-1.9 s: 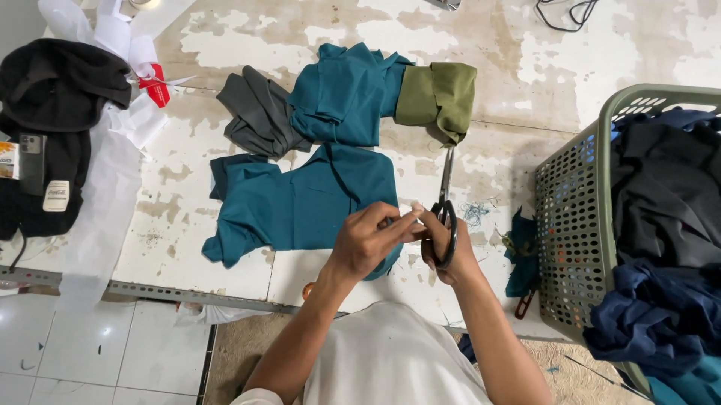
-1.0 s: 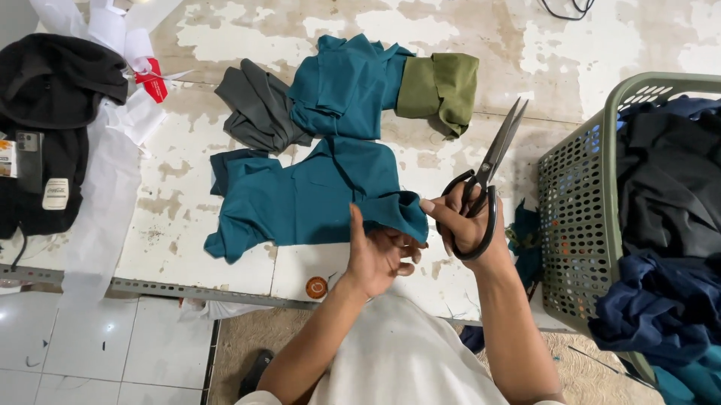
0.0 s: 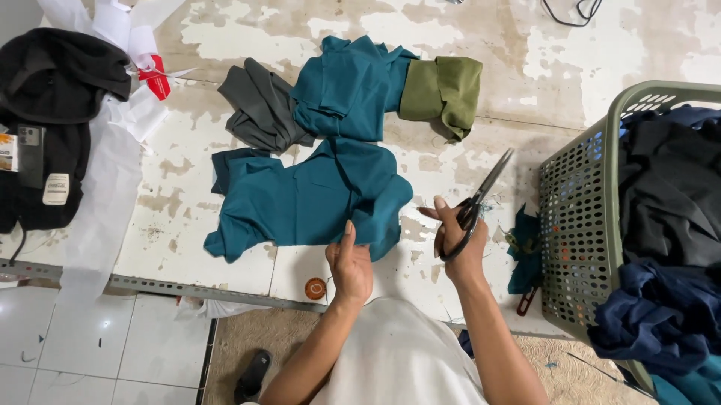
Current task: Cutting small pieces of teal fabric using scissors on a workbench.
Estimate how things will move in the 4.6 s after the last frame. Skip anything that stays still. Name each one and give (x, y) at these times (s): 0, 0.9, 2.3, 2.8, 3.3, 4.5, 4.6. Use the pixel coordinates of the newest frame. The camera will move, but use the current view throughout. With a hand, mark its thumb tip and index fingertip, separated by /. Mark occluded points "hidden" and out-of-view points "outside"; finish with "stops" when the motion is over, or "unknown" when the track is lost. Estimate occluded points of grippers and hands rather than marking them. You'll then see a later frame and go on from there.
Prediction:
black-handled scissors: (472, 207) (467, 199) (541, 229) (532, 237) (456, 287) stops
left hand: (352, 225)/(370, 224) (400, 223)/(406, 220) (443, 241)/(426, 230) (427, 243)/(410, 231) (436, 237)/(425, 216) (447, 231)/(422, 224) (447, 229)/(425, 222)
right hand: (438, 201)/(438, 228) (419, 224)/(443, 231) (455, 248)/(486, 259) (470, 253)/(479, 266) (455, 313)/(422, 305) (449, 306)/(438, 314) (450, 304)/(436, 317)

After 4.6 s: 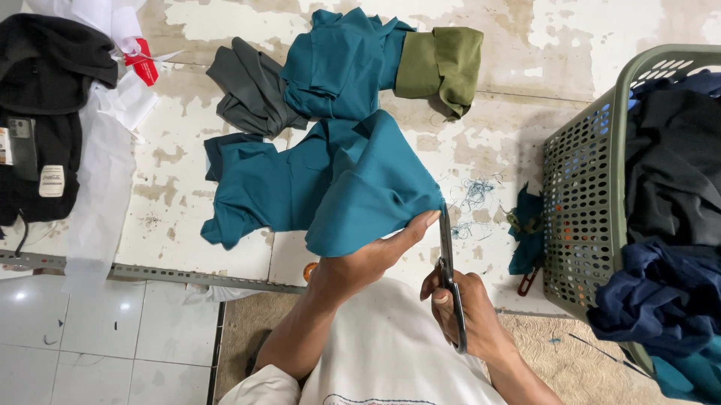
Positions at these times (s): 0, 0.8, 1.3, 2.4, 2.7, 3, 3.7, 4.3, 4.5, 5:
black-handled scissors: (447, 272) (448, 272) (449, 273) (451, 271) (449, 271) (448, 270) (457, 270) (446, 269) (447, 270) (514, 196)
small teal fabric piece: (372, 191) (373, 191) (374, 191) (376, 192) (375, 192) (375, 192) (373, 190) (374, 191) (372, 191) (389, 207)
left hand: (433, 214)/(409, 207) (431, 219)/(417, 201) (437, 218)/(416, 210) (438, 225)/(418, 218) (437, 224)/(411, 219) (436, 224)/(410, 221) (435, 227)/(413, 227) (438, 224)/(418, 226) (435, 226)/(418, 211) (442, 255)/(441, 245)
right hand: (439, 290)/(428, 302) (438, 290)/(429, 306) (445, 289)/(438, 305) (446, 286)/(434, 307) (444, 286)/(436, 309) (440, 285)/(436, 308) (456, 296)/(427, 297) (446, 293)/(421, 296) (449, 295)/(421, 297) (440, 218)/(447, 211)

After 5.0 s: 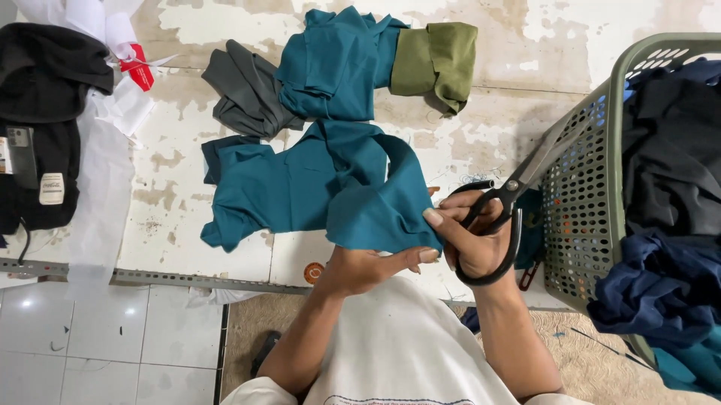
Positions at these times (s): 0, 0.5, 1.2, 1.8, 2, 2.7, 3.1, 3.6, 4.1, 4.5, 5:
black-handled scissors: (510, 191) (485, 214) (509, 219) (523, 225) (446, 266) stops
small teal fabric piece: (385, 205) (395, 214) (382, 183) (375, 181) (369, 176) (372, 175) stops
left hand: (439, 252)/(437, 241) (398, 200)/(398, 204) (418, 217)/(399, 192) (427, 219)/(412, 211) (422, 219)/(395, 212) (429, 224)/(408, 212) (431, 224)/(399, 209) (432, 225)/(400, 212) (432, 226)/(399, 208) (431, 227)/(396, 207) (428, 224)/(389, 203)
right hand: (438, 215)/(444, 208) (418, 215)/(433, 215) (441, 221)/(454, 217) (478, 226)/(453, 227) (451, 292)/(409, 272) (449, 295)/(412, 290) (452, 291)/(414, 294) (455, 290)/(418, 298) (457, 293)/(422, 300) (456, 294)/(427, 301) (449, 291)/(431, 304)

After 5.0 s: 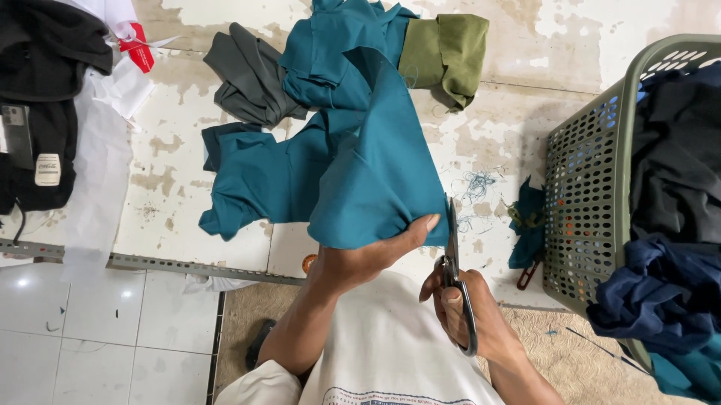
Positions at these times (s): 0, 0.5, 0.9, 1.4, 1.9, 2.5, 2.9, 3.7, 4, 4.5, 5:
small teal fabric piece: (380, 169) (382, 169) (385, 169) (386, 167) (387, 167) (384, 168) (383, 168) (396, 175) stops
left hand: (433, 222)/(393, 199) (434, 225)/(399, 204) (436, 227)/(399, 207) (432, 226)/(411, 205) (429, 226)/(418, 210) (431, 225)/(394, 202) (431, 225)/(391, 206) (427, 237)/(435, 228) stops
right hand: (451, 290)/(430, 301) (462, 294)/(426, 305) (458, 288)/(429, 302) (458, 287)/(431, 301) (459, 285)/(430, 301) (448, 285)/(432, 306) (447, 280)/(429, 303) (465, 285)/(423, 295) (458, 284)/(426, 296) (454, 283)/(429, 296) (451, 275)/(427, 301)

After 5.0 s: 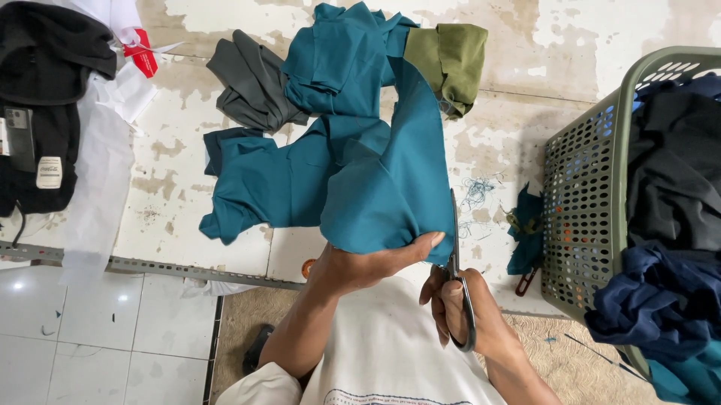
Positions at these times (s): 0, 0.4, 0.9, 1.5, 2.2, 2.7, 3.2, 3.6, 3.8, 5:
black-handled scissors: (454, 266) (457, 269) (457, 263) (462, 263) (535, 205) (489, 194) (509, 198) (526, 171) (505, 177) (539, 213)
small teal fabric piece: (395, 180) (397, 181) (396, 180) (366, 172) (392, 204) (406, 231) (408, 229) (420, 218) (412, 180) (395, 166)
left hand: (424, 242)/(435, 232) (422, 240)/(435, 231) (428, 237)/(425, 224) (432, 207)/(406, 190) (440, 274)/(435, 238) (371, 245)/(374, 218) (437, 242)/(445, 212) (433, 219)/(405, 216) (420, 173)/(375, 192) (357, 118)/(348, 154)
right hand: (450, 280)/(427, 305) (466, 289)/(423, 296) (460, 284)/(425, 295) (467, 284)/(418, 280) (452, 196)/(448, 200) (440, 223)/(444, 230) (459, 224)/(465, 231) (467, 195)/(466, 199) (450, 201)/(447, 185) (457, 207)/(473, 201)

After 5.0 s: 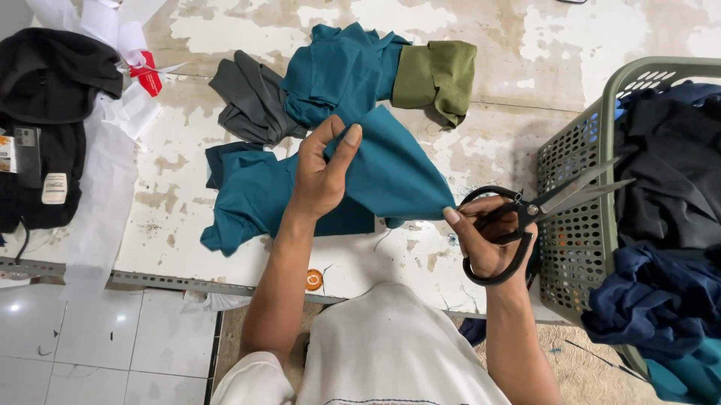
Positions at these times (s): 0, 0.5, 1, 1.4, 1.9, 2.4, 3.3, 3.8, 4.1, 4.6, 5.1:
black-handled scissors: (528, 213) (516, 226) (489, 255) (480, 266) (461, 239) (490, 225) (469, 195) (465, 177) (457, 178) (484, 168) (441, 254)
small teal fabric piece: (390, 171) (393, 179) (393, 189) (397, 201) (400, 199) (403, 218) (417, 204) (389, 216) (379, 215) (386, 211) (379, 197)
left hand: (352, 125)/(344, 160) (399, 178)/(397, 178) (398, 177)/(397, 174) (399, 176)/(406, 158) (415, 194)/(420, 166) (415, 212)/(423, 208) (402, 197)/(426, 182) (393, 285)/(375, 248) (357, 253)/(403, 225) (421, 218)/(403, 233) (414, 207)/(402, 207)
right hand: (450, 210)/(465, 204) (444, 220)/(459, 215) (422, 244)/(434, 240) (423, 261)/(426, 253) (454, 254)/(419, 243) (425, 226)/(428, 218) (466, 188)/(423, 216) (420, 191)/(413, 198) (412, 198)/(410, 204) (429, 187)/(426, 190) (443, 276)/(403, 264)

